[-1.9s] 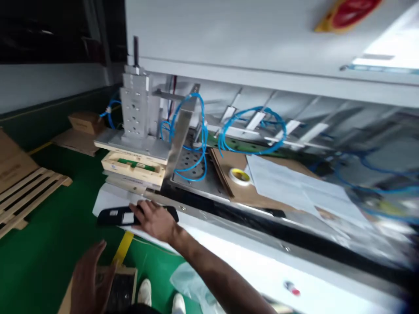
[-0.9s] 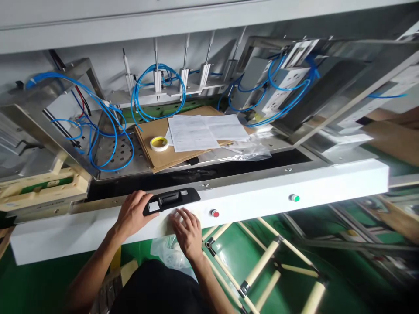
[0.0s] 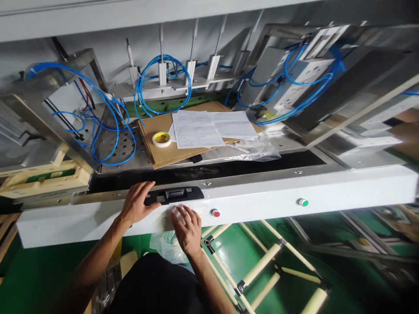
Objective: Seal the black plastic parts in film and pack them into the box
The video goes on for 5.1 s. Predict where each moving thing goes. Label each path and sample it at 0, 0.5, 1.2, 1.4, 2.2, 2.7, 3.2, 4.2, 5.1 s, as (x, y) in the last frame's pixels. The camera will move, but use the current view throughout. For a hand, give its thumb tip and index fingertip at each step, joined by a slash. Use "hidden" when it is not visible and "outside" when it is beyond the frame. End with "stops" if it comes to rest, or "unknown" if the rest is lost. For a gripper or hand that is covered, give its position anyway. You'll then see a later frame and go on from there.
black plastic part: (174, 195) (170, 196) (170, 195) (168, 196) (173, 198) (172, 201) (171, 193) (173, 222) outside
clear plastic film bag: (178, 214) (165, 214) (172, 201) (172, 200) (175, 200) (176, 201) (176, 189) (177, 217) outside
left hand: (155, 201)/(151, 184) (143, 213)/(144, 214) (140, 201)/(141, 202) (140, 200)/(139, 199) (153, 212)/(154, 194) (151, 209)/(159, 199) (158, 206)/(161, 194) (157, 225)/(161, 226) unknown
right hand: (176, 220)/(169, 211) (173, 214)/(170, 210) (199, 196)/(198, 190) (200, 190)/(199, 185) (165, 206)/(161, 193) (168, 207)/(159, 197) (167, 194)/(161, 186) (179, 216)/(173, 212) outside

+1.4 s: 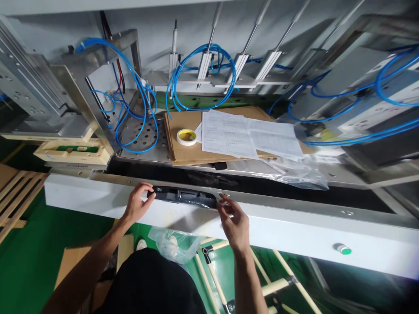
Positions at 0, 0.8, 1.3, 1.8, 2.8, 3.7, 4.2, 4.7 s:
black plastic part: (182, 196) (186, 200) (185, 203) (185, 194) (181, 224) outside hidden hidden
clear plastic film bag: (185, 201) (188, 203) (189, 204) (192, 192) (187, 220) outside hidden hidden
left hand: (152, 192)/(152, 192) (163, 207)/(168, 191) (162, 204)/(172, 197) (168, 203)/(175, 192) (166, 222)/(168, 224) unknown
right hand: (219, 201)/(217, 194) (176, 205)/(174, 191) (179, 207)/(172, 195) (181, 194)/(177, 184) (190, 220)/(184, 214) outside unknown

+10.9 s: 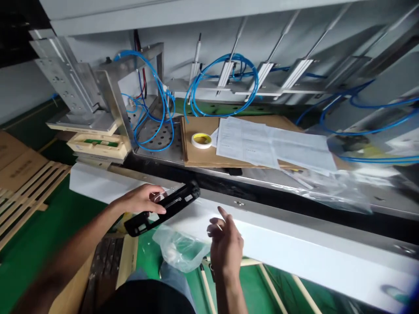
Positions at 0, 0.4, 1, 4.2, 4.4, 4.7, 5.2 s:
black plastic part: (162, 208) (182, 203) (190, 199) (96, 140) stops
clear plastic film bag: (196, 212) (208, 199) (206, 195) (185, 196) stops
left hand: (165, 212)/(163, 203) (192, 206)/(185, 197) (187, 205)/(189, 198) unknown
right hand: (231, 214)/(218, 209) (198, 209)/(196, 194) (195, 202)/(197, 190) (98, 166)/(97, 157) (119, 208)/(113, 198) (249, 239)/(262, 236) (357, 289)/(383, 298)

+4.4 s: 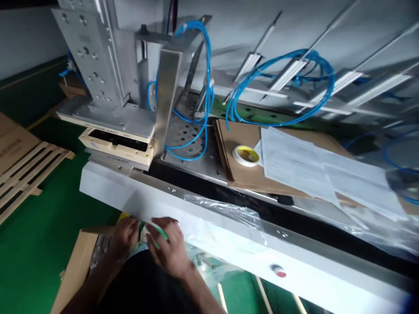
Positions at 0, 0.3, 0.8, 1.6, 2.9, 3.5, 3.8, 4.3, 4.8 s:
clear plastic film bag: (223, 218) (223, 218) (223, 218) (226, 230) (246, 248) (223, 230) (225, 234) (236, 242) (222, 235)
left hand: (141, 223)/(142, 221) (167, 243)/(171, 229) (167, 247)/(170, 232) (196, 216)/(197, 201) (194, 214)/(190, 220) (192, 214)/(186, 218) (191, 213)/(185, 217) (193, 209)/(189, 217) (201, 217)/(193, 218)
right hand: (150, 239)/(145, 228) (304, 292)/(317, 288) outside (255, 229)/(256, 220) (312, 253)/(311, 238) (251, 238)/(255, 226) (270, 245)/(254, 238) (291, 256)/(271, 253) (227, 242)/(236, 228)

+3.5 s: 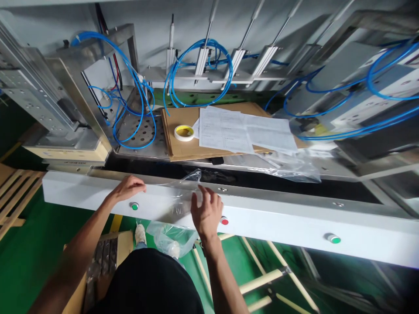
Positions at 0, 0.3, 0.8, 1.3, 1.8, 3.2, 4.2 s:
clear plastic film bag: (174, 194) (175, 196) (181, 198) (172, 196) (171, 197) (187, 192) (173, 194)
left hand: (145, 187)/(144, 193) (145, 186)/(142, 192) (145, 182)/(145, 190) (151, 186)/(149, 191) (152, 182)/(149, 186) (184, 184)/(180, 185) (150, 185)/(154, 179)
right hand: (194, 193)/(198, 183) (205, 192)/(201, 194) (214, 193)/(210, 200) (175, 201)/(182, 188) (174, 199)/(192, 185) (173, 196)/(196, 178) (172, 198)/(195, 179)

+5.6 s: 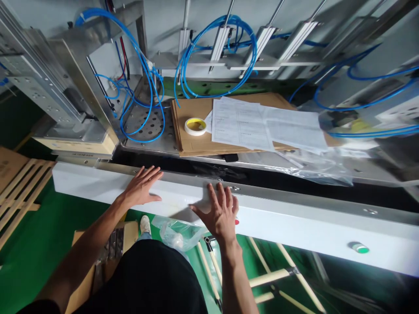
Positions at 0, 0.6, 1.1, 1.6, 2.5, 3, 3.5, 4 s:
clear plastic film bag: (183, 192) (185, 194) (183, 205) (183, 205) hidden hidden hidden hidden
black plastic part in clear film: hidden hidden hidden hidden (90, 279) (94, 281) outside (162, 305)
left hand: (159, 197)/(163, 173) (156, 195)/(160, 171) (153, 192)/(144, 168) (145, 225)/(142, 213) (94, 292)/(90, 294) (95, 280)/(98, 285) outside/(128, 310) outside
right hand: (195, 202)/(210, 183) (197, 204)/(211, 184) (199, 206)/(211, 186) (199, 214)/(215, 197) unknown

